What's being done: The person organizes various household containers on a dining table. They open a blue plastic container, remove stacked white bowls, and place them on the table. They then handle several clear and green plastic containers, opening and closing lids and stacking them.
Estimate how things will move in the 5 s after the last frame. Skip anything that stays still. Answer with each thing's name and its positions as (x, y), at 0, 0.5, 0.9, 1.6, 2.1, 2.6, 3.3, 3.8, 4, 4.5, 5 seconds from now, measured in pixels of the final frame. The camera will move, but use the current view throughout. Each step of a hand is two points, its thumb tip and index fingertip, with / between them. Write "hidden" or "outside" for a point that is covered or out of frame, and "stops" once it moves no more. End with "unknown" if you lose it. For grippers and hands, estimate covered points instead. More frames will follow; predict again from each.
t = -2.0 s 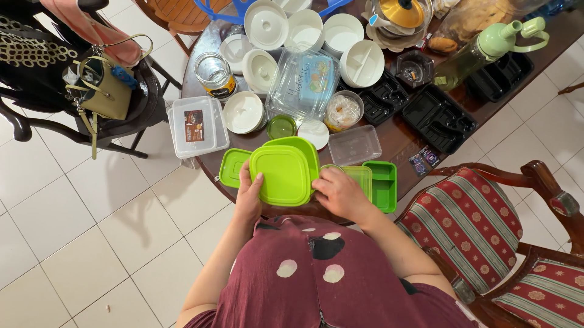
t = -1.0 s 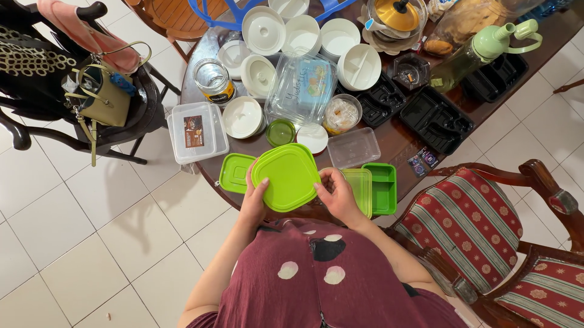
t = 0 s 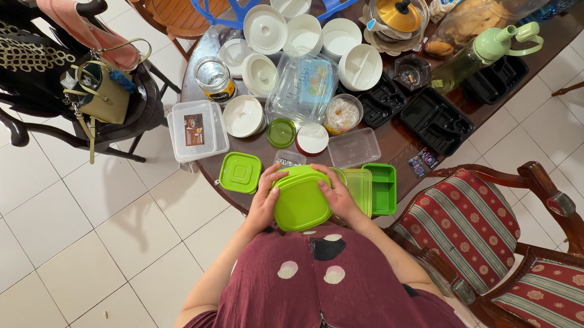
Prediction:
large lime green square lid: (301, 200) (303, 208) (303, 208) (306, 206) (319, 184) (291, 174) (276, 226) (286, 211) (276, 205) (271, 203) (271, 203)
large lime green container base: (299, 190) (301, 197) (302, 199) (305, 196) (317, 176) (291, 175) (279, 215) (285, 213) (276, 207) (271, 205) (271, 205)
left hand: (280, 188)/(285, 174) (281, 190)/(287, 185) (286, 198)/(293, 187) (285, 196)/(282, 175) (302, 212)/(288, 177) (274, 206)/(271, 186) (235, 223)/(227, 196) (244, 223)/(244, 200) (243, 222)/(244, 200) (242, 214)/(242, 197) (246, 210)/(246, 199)
right hand: (319, 182)/(313, 168) (318, 186)/(310, 175) (315, 193)/(309, 182) (322, 188)/(317, 172) (349, 168)/(339, 160) (321, 189)/(324, 165) (288, 238)/(300, 213) (295, 226)/(298, 226) (285, 220)/(288, 229) (292, 157)/(292, 153) (294, 155)/(294, 149)

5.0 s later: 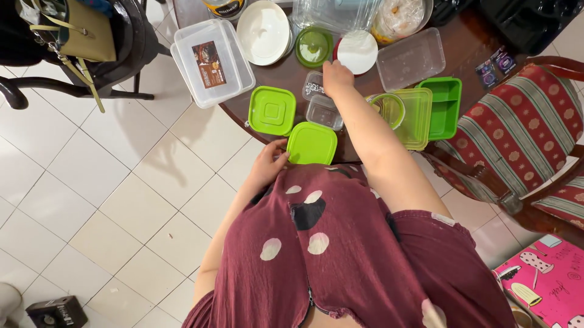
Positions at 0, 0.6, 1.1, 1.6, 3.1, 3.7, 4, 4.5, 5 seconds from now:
large lime green square lid: (311, 145) (311, 145) (320, 137) (324, 108) (333, 101) stops
large lime green container base: (311, 147) (311, 147) (319, 139) (323, 109) (333, 103) stops
small clear printed lid: (316, 86) (332, 104) (325, 143) (315, 126) (389, 134) (404, 159) (402, 164) (400, 162) (393, 149)
small clear rectangular container: (324, 111) (327, 106) (312, 83) (276, 138) (410, 148) (422, 167) (420, 171) (417, 169) (411, 162)
left hand: (287, 155)/(284, 141) (315, 107)/(304, 103) (291, 89)/(284, 90) (250, 136)/(252, 139) (360, 148)/(348, 124) (378, 169)/(374, 142) (374, 166)/(373, 143) (378, 165)/(367, 135) (368, 167)/(352, 134)
right hand: (329, 78)/(328, 70) (346, 110)/(355, 107) (334, 152)/(339, 151) (323, 131)/(322, 129) (401, 157)/(415, 142) (440, 141)/(412, 119) (437, 149)/(409, 130) (437, 141)/(406, 129) (428, 138)/(401, 127)

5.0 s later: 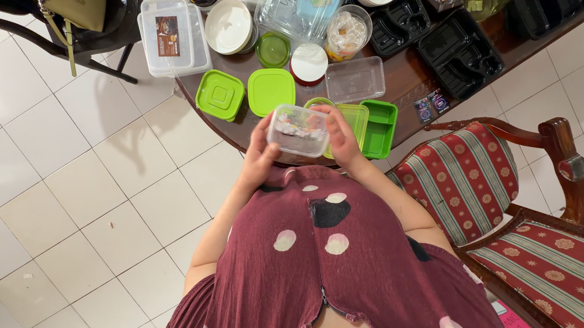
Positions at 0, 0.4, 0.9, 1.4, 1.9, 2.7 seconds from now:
small clear printed lid: (299, 130) (286, 160) (298, 143) (291, 143) (262, 134) (265, 136)
small clear rectangular container: (299, 133) (285, 156) (295, 140) (291, 144) (262, 136) (265, 139)
left hand: (272, 142)/(269, 113) (278, 144)/(275, 120) (279, 155)/(278, 128) (263, 142)/(273, 137) (240, 139)/(254, 143) (252, 145)/(248, 138)
right hand: (327, 122)/(311, 114) (303, 145)/(296, 124) (319, 128)/(312, 119) (313, 129)/(309, 123) (319, 153)/(321, 145) (322, 149)/(325, 141)

